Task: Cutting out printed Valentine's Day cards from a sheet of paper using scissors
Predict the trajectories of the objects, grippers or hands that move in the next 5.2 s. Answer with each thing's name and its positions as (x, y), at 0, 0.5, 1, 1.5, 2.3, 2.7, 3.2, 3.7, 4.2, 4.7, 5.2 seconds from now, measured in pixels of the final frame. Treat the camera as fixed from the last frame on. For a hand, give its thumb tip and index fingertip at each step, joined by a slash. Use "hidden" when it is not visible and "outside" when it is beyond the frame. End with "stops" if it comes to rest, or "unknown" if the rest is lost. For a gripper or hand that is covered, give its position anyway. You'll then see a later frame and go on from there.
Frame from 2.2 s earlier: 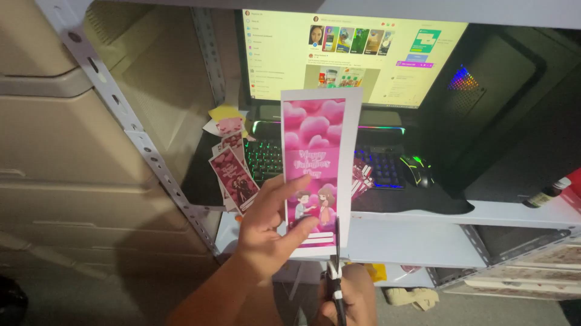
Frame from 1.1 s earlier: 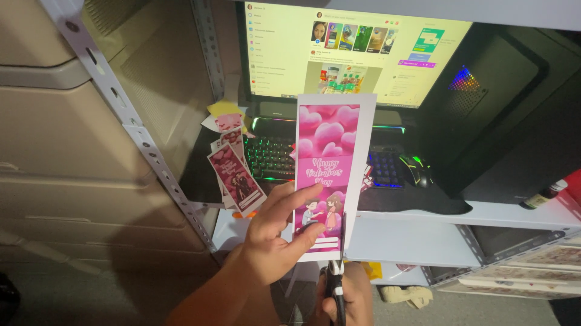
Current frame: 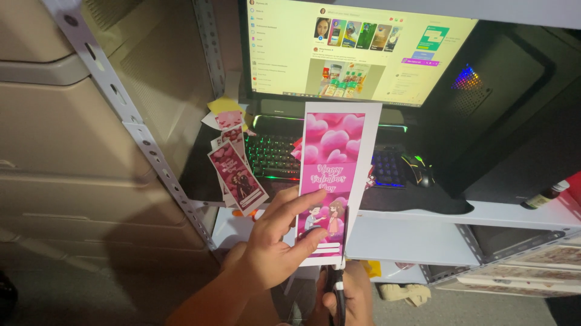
pink Valentine's Day card: (332, 182) (335, 189) (333, 191) (329, 189) (329, 201) (327, 200) (324, 200) (323, 200) (326, 207) (318, 203) (325, 220)
right hand: (331, 299)/(321, 295) (332, 301)/(318, 295) (331, 297)/(319, 295) (329, 293)/(317, 294) (330, 305)/(320, 300) (328, 305)/(319, 305) (323, 302)/(316, 303) (324, 300)/(319, 297) (328, 301)/(303, 260) (324, 301)/(311, 291) (316, 292)/(306, 263)

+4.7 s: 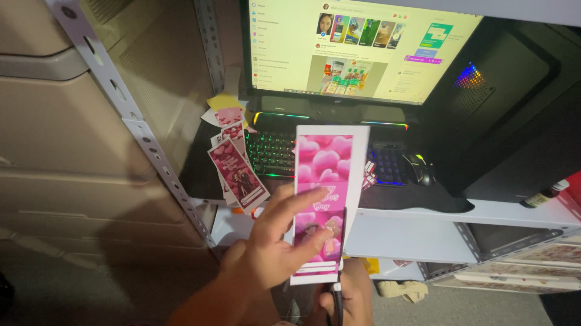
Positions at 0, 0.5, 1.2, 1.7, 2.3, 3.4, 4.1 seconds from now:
pink Valentine's Day card: (323, 203) (330, 220) (327, 219) (329, 228) (333, 234) stops
black and white scissors: (340, 273) (344, 274) (343, 280) (346, 278) (348, 276) (347, 285) (349, 283)
left hand: (330, 228)/(323, 191) (330, 229)/(331, 198) (329, 231)/(329, 198) (330, 238)/(331, 204) (333, 242)/(335, 210) stops
right hand: (329, 301)/(314, 290) (320, 292)/(309, 262) (316, 287)/(310, 265) (317, 278)/(312, 272) (324, 282)/(319, 268) (326, 281)/(315, 275) (322, 277)/(316, 268)

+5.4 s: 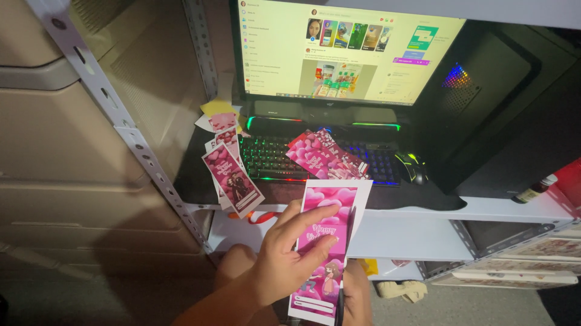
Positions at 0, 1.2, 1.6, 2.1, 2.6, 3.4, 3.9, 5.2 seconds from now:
pink Valentine's Day card: (324, 250) (325, 254) (328, 258) (324, 258) (296, 254) (289, 234) (260, 205) (258, 218)
black and white scissors: (343, 283) (345, 281) (347, 279) (346, 275) (376, 227) (389, 224) (333, 263) (334, 263)
left hand: (330, 235)/(334, 207) (331, 241)/(336, 211) (334, 247)/(338, 217) (330, 250)/(337, 219) (310, 250)/(310, 180) (332, 231)/(325, 243) (310, 215)/(306, 199) (317, 220)/(313, 214)
right hand: (313, 279)/(308, 270) (321, 277)/(313, 270) (324, 279)/(314, 271) (323, 273)/(315, 262) (344, 249)/(340, 251) (339, 240)/(341, 262) (326, 301)/(309, 295) (335, 301)/(313, 290)

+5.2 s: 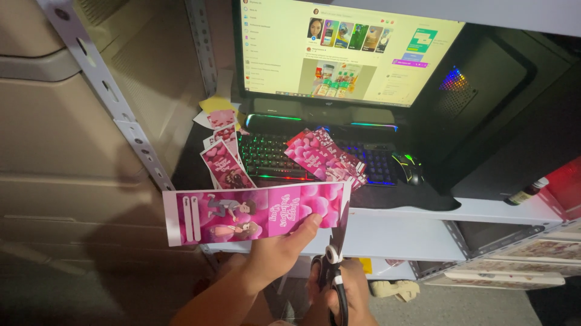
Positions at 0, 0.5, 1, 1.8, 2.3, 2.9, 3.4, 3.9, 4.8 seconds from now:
pink Valentine's Day card: (259, 214) (262, 213) (263, 215) (263, 215) (269, 220) (272, 216) (338, 197) (315, 159) (321, 149)
black and white scissors: (333, 259) (336, 259) (338, 259) (339, 259) (343, 260) (349, 257) (398, 235) (341, 254) (332, 262)
left hand: (317, 217)/(313, 211) (321, 217)/(318, 208) (325, 218)/(321, 206) (325, 220)/(321, 210) (331, 229)/(326, 216) (331, 232)/(332, 221) (329, 242)/(324, 189) (322, 220)/(314, 185) (327, 221)/(323, 180)
right hand: (334, 296)/(311, 286) (338, 291)/(311, 284) (339, 293)/(316, 297) (338, 293)/(318, 301) (344, 298)/(319, 301) (344, 293)/(321, 302) (343, 249)/(352, 247) (331, 291)/(318, 276) (330, 301)/(314, 288)

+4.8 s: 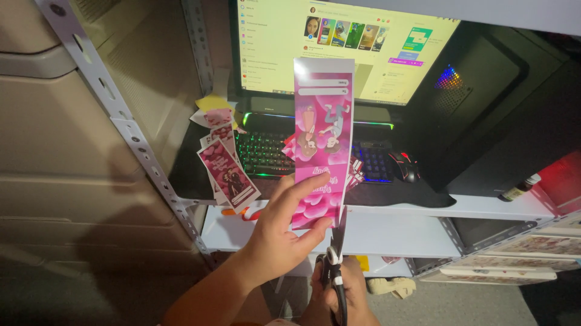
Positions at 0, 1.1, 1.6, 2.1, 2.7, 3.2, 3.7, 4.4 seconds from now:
pink Valentine's Day card: (321, 147) (324, 148) (326, 148) (328, 148) (332, 156) (318, 168) (334, 176) (335, 181)
black and white scissors: (333, 259) (335, 260) (338, 261) (341, 259) (342, 260) (338, 264) (341, 264) (343, 265)
left hand: (328, 218)/(325, 178) (330, 219)/(327, 179) (333, 219)/(329, 177) (335, 218)/(331, 177) (339, 227)/(335, 183) (331, 214)/(326, 182) (335, 219)/(335, 191) (334, 224)/(336, 195)
right hand: (332, 297)/(315, 285) (333, 299)/(315, 295) (340, 299)/(317, 296) (343, 296)/(319, 297) (342, 298)/(323, 305) (337, 304)/(327, 304) (336, 303)/(321, 301) (334, 298)/(321, 297)

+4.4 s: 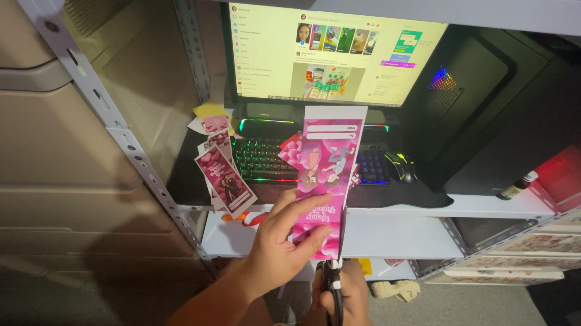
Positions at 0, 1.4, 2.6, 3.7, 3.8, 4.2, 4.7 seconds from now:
pink Valentine's Day card: (325, 183) (324, 200) (319, 222) (315, 230) (314, 229) (318, 233) (319, 232)
black and white scissors: (336, 266) (336, 276) (335, 289) (339, 273) (337, 273) (340, 264) (341, 263)
right hand: (325, 299)/(316, 299) (323, 296)/(318, 299) (320, 296)/(311, 266) (297, 294)/(299, 253) (305, 294)/(294, 269) (310, 309)/(302, 273) (310, 291)/(308, 286)

